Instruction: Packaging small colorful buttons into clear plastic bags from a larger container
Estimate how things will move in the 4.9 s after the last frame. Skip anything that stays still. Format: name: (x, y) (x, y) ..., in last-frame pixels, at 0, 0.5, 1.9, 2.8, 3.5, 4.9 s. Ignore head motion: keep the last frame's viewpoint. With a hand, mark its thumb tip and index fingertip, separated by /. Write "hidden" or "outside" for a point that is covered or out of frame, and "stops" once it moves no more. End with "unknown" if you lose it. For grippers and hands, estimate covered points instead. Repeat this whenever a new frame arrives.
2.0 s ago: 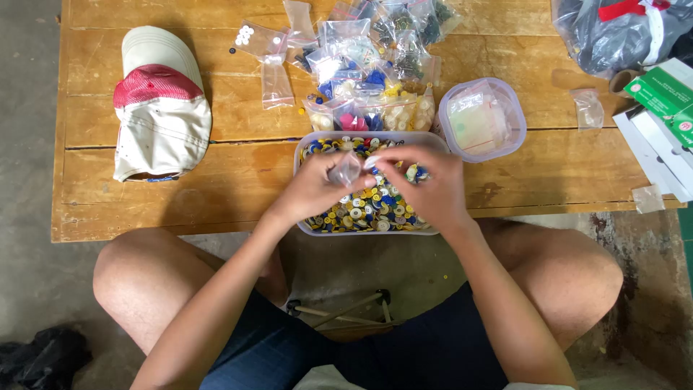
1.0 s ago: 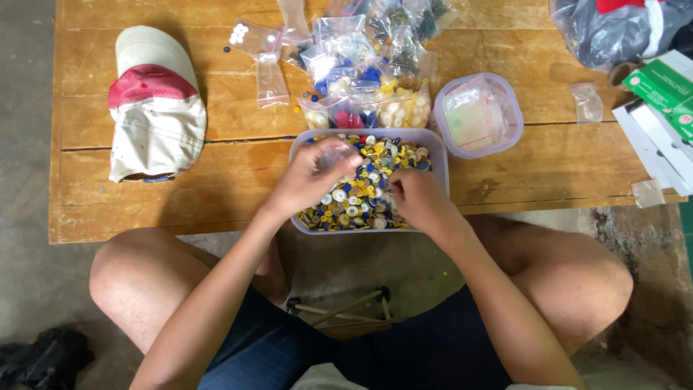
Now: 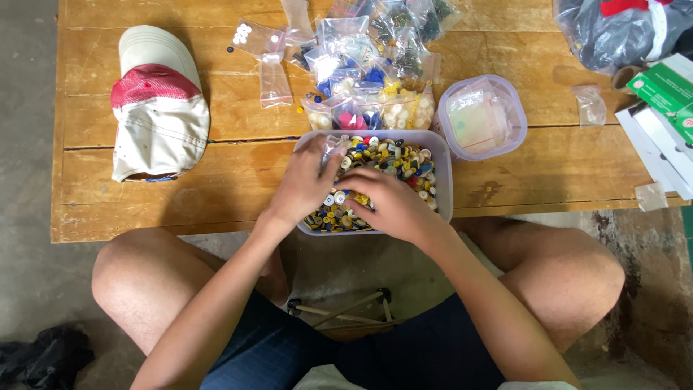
small clear zip bag of white buttons: (334, 152) (337, 155) (341, 159) (343, 183) (346, 180) (355, 205)
left hand: (337, 152)/(339, 147) (341, 160)/(346, 152) (355, 172)/(361, 157) (332, 197)/(350, 183) (330, 193)/(350, 171) (342, 210)/(364, 197)
right hand: (348, 199)/(336, 188) (388, 184)/(380, 172) (384, 178)/(379, 160) (380, 191)/(383, 188) (396, 183)/(391, 179) (401, 191)/(399, 184)

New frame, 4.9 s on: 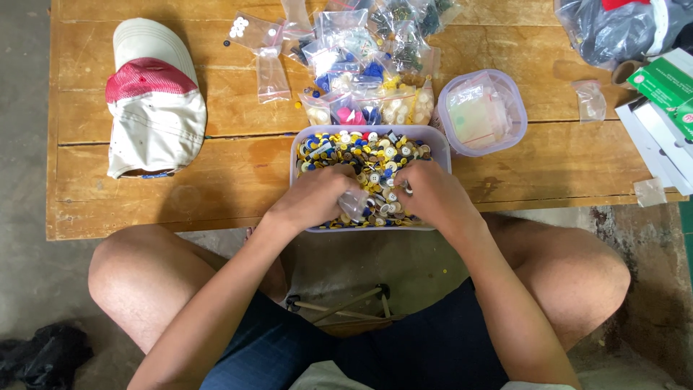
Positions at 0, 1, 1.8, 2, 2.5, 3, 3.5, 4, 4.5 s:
small clear zip bag of white buttons: (353, 203) (347, 170) (354, 175) (349, 164) (333, 164) (332, 156) (329, 140) (309, 130) (310, 135)
left hand: (339, 208)/(362, 195) (364, 183)/(368, 173) (376, 194)/(374, 170) (374, 166)/(375, 147) (346, 137)/(350, 141) (337, 125)/(350, 132) (321, 116)/(336, 106) (297, 106)/(319, 110) (318, 112)/(315, 109)
right hand: (399, 189)/(396, 182) (377, 175)/(370, 164) (375, 168)/(365, 160) (388, 152)/(378, 141) (395, 193)/(393, 179) (386, 182)/(377, 178) (342, 198)/(323, 192) (311, 212)/(300, 196) (362, 181)/(363, 186)

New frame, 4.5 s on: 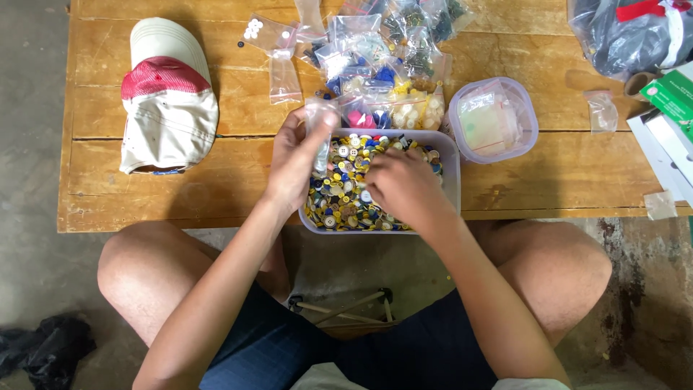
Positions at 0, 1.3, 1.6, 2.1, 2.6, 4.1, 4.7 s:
small clear zip bag of white buttons: (321, 136) (315, 135) (291, 127) (296, 125) (333, 164) (360, 187) (347, 185)
left hand: (331, 114)/(326, 111) (322, 123)/(336, 134) (298, 106)/(298, 102) (296, 98)/(318, 100) (352, 145)/(357, 148) (367, 192)/(377, 188) (356, 195)/(357, 187)
right hand: (370, 184)/(372, 188) (390, 158)/(385, 150) (347, 184)/(348, 156) (370, 185)/(365, 182) (421, 176)/(427, 154) (388, 187)/(381, 191) (372, 211)/(388, 182)

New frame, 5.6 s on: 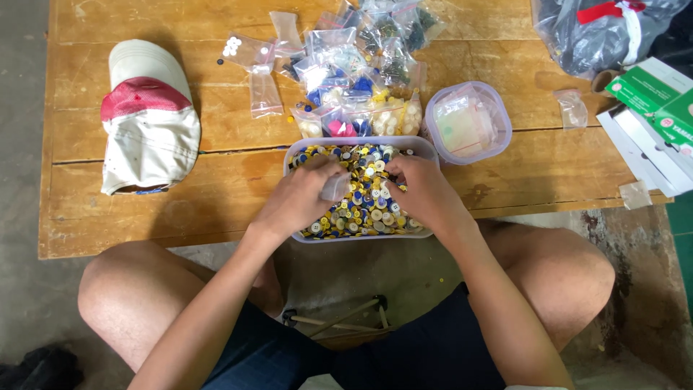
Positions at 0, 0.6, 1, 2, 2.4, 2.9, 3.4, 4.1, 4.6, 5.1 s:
small clear zip bag of white buttons: (336, 186) (347, 203) (345, 194) (345, 200) (341, 190) (339, 171) (342, 179) (313, 143) (323, 148) (310, 142)
white button: hidden hidden hidden hidden hidden (379, 201) (368, 170) hidden hidden hidden
left hand: (331, 200)/(345, 180) (342, 216)/(354, 190) (339, 209)/(349, 188) (339, 215)/(355, 195) (353, 207)/(355, 191) (359, 177)/(358, 163) (361, 190)/(361, 177) (339, 154)/(332, 146) (338, 150)/(329, 138) (323, 137)/(324, 134)
right hand: (389, 181)/(388, 167) (394, 201)/(390, 185) (368, 197)/(365, 185) (375, 206)/(373, 193) (374, 196)/(377, 189) (388, 198)/(380, 195) (373, 176)/(369, 164) (399, 173)/(398, 161) (379, 175)/(370, 162) (335, 204)/(333, 186)

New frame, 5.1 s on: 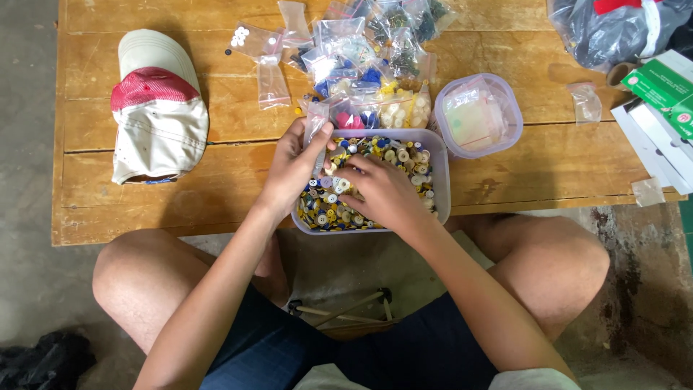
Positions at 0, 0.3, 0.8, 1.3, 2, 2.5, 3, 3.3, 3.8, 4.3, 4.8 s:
small clear zip bag of white buttons: (316, 132) (318, 135) (316, 131) (317, 133) (327, 139) (330, 144) (327, 138) (331, 143) (338, 152) (326, 156) (343, 173)
left hand: (329, 127)/(330, 124) (332, 131)/(334, 129) (321, 123)/(335, 128) (320, 123)/(335, 126) (329, 136)/(331, 137) (336, 142)/(341, 147) (333, 137)/(338, 144) (332, 153)/(334, 138) (331, 165)/(343, 141) (324, 173)/(331, 143) (342, 187)/(343, 165)
right hand: (341, 195)/(338, 177) (354, 178)/(351, 173) (323, 218)/(312, 210) (352, 193)/(348, 186) (379, 164)/(374, 146) (357, 179)/(358, 162) (377, 165)/(368, 152) (387, 169)/(372, 160) (356, 199)/(347, 195) (380, 183)/(376, 171) (380, 179)/(385, 171)

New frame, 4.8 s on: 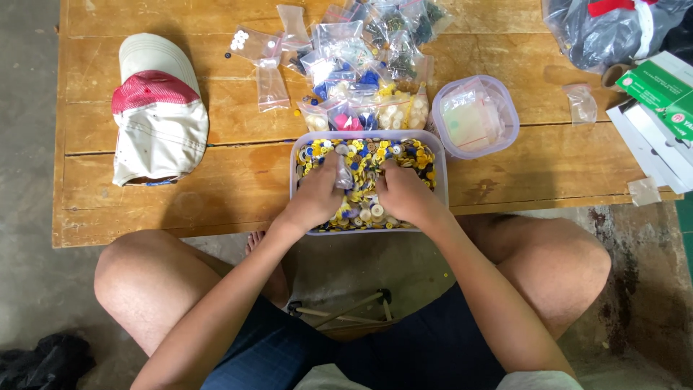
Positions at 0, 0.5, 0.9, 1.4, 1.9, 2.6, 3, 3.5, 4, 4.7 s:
small clear zip bag of white buttons: (342, 173) (327, 161) (320, 154) (331, 161) (320, 162) (321, 168) (344, 173) (334, 159) stops
left hand: (341, 187)/(342, 165) (334, 166)/(344, 151) (327, 157)/(337, 143) (333, 170)/(353, 145) (339, 153)/(347, 131) (340, 144)/(353, 147) (352, 181)/(359, 175) (356, 163)/(355, 160) (351, 152)/(342, 168) (354, 164)/(347, 167)
right hand: (379, 179)/(384, 171) (374, 172)/(368, 163) (376, 170)/(363, 156) (410, 160)/(393, 149) (409, 172)/(410, 150) (383, 187)/(387, 185) (377, 164)/(378, 158) (383, 157)/(377, 155) (357, 217)/(354, 194) (395, 174)/(410, 152)

